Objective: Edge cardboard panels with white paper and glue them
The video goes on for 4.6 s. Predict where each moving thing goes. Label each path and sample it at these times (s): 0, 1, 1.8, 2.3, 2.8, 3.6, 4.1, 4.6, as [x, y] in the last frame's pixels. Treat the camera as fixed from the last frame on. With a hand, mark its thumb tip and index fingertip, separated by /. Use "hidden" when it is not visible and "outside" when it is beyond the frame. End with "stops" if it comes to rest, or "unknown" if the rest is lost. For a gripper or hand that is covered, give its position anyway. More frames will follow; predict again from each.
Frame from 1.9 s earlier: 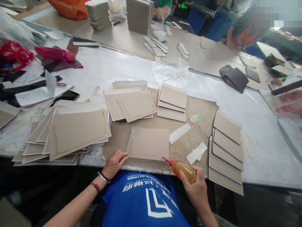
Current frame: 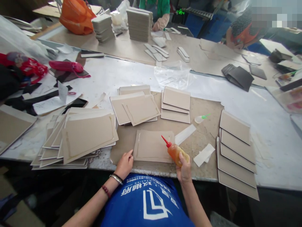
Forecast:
amber glue bottle with red nozzle: [177, 154] [180, 156] [181, 156] [181, 157] [181, 156] [182, 157] [201, 167] [201, 170]
beige cardboard panel: [154, 146] [154, 146] [154, 146] [154, 146] [154, 146] [153, 149] [162, 119] [177, 103]
left hand: [132, 157]/[133, 151] [136, 154]/[135, 154] [135, 153]/[135, 148] [138, 149]/[136, 145] [138, 148]/[135, 143] [138, 150]/[138, 149] [152, 116]/[153, 118] [165, 111]/[164, 110]
right hand: [181, 153]/[182, 151] [184, 153]/[181, 149] [186, 154]/[182, 150] [186, 155]/[182, 151] [185, 154]/[182, 150] [186, 155]/[183, 151] [211, 168]/[202, 163] [210, 171]/[200, 167]

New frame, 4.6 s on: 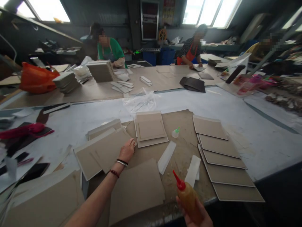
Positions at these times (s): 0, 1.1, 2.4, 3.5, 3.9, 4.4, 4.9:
amber glue bottle with red nozzle: [189, 200] [151, 187] [139, 187] [133, 184] [133, 194] [133, 215] [139, 219]
left hand: [135, 142]/[135, 140] outside/[111, 221] [118, 222]/[121, 213] [114, 220]/[117, 216] [113, 221]/[116, 219] [111, 223]/[114, 218] [111, 224]/[116, 219]
right hand: [196, 198]/[187, 194] [149, 186]/[158, 178] [137, 190]/[146, 178] [131, 187]/[138, 177] [131, 196]/[137, 186] [133, 216]/[137, 203] [138, 220]/[144, 207]

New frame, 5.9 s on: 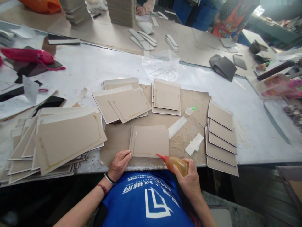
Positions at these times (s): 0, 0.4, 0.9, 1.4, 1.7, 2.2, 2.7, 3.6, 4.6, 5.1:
amber glue bottle with red nozzle: [176, 166] [189, 166] [187, 142] [188, 149] [188, 159] [185, 144] [187, 149] [176, 149] [227, 170] [198, 152]
beige cardboard panel: [149, 141] [149, 141] [149, 141] [149, 141] [149, 141] [149, 141] [149, 141] [150, 145] [184, 134] [187, 132]
left hand: [129, 158]/[133, 155] [130, 158]/[133, 155] [132, 158]/[134, 155] [132, 158]/[134, 154] [132, 158]/[134, 155] [131, 158]/[134, 155] [132, 157]/[134, 154] [130, 149]/[129, 151] [173, 131]/[172, 132] [153, 149]/[154, 142]
right hand: [176, 166]/[182, 162] [187, 167]/[195, 164] [185, 142]/[192, 139] [187, 150]/[192, 146] [188, 160]/[193, 155] [184, 145]/[191, 141] [187, 147]/[191, 144] [180, 146]/[177, 142] [235, 170]/[230, 164] [205, 152]/[201, 149]

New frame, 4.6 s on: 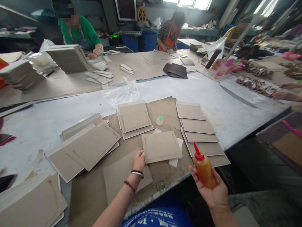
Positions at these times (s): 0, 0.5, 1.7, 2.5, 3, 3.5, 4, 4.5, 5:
amber glue bottle with red nozzle: [204, 170] [171, 166] [116, 177] [117, 181] [113, 177] [117, 196] [121, 205] [137, 198] [158, 190]
left hand: [146, 151]/[147, 152] [128, 184]/[128, 175] [100, 213]/[104, 206] [101, 213]/[104, 209] [101, 214]/[103, 209] [101, 215]/[103, 211] [101, 216]/[104, 210] [101, 216]/[104, 211] [103, 215]/[106, 209]
right hand: [211, 167]/[205, 162] [174, 163]/[173, 160] [113, 179]/[121, 168] [115, 183]/[121, 172] [110, 180]/[118, 169] [116, 199]/[121, 186] [120, 207]/[125, 194] [135, 200]/[141, 188] [156, 192]/[163, 182]

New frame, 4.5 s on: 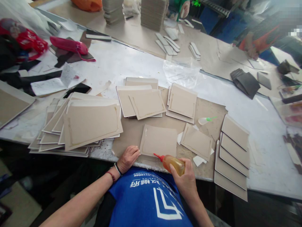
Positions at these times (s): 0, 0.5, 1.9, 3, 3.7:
amber glue bottle with red nozzle: [174, 165] [192, 172] [199, 154] [197, 170] [187, 156]
right hand: [172, 165]/[179, 161] [190, 172]/[197, 170] [197, 154]/[203, 151] [197, 172]/[203, 169] [193, 154]/[188, 149]

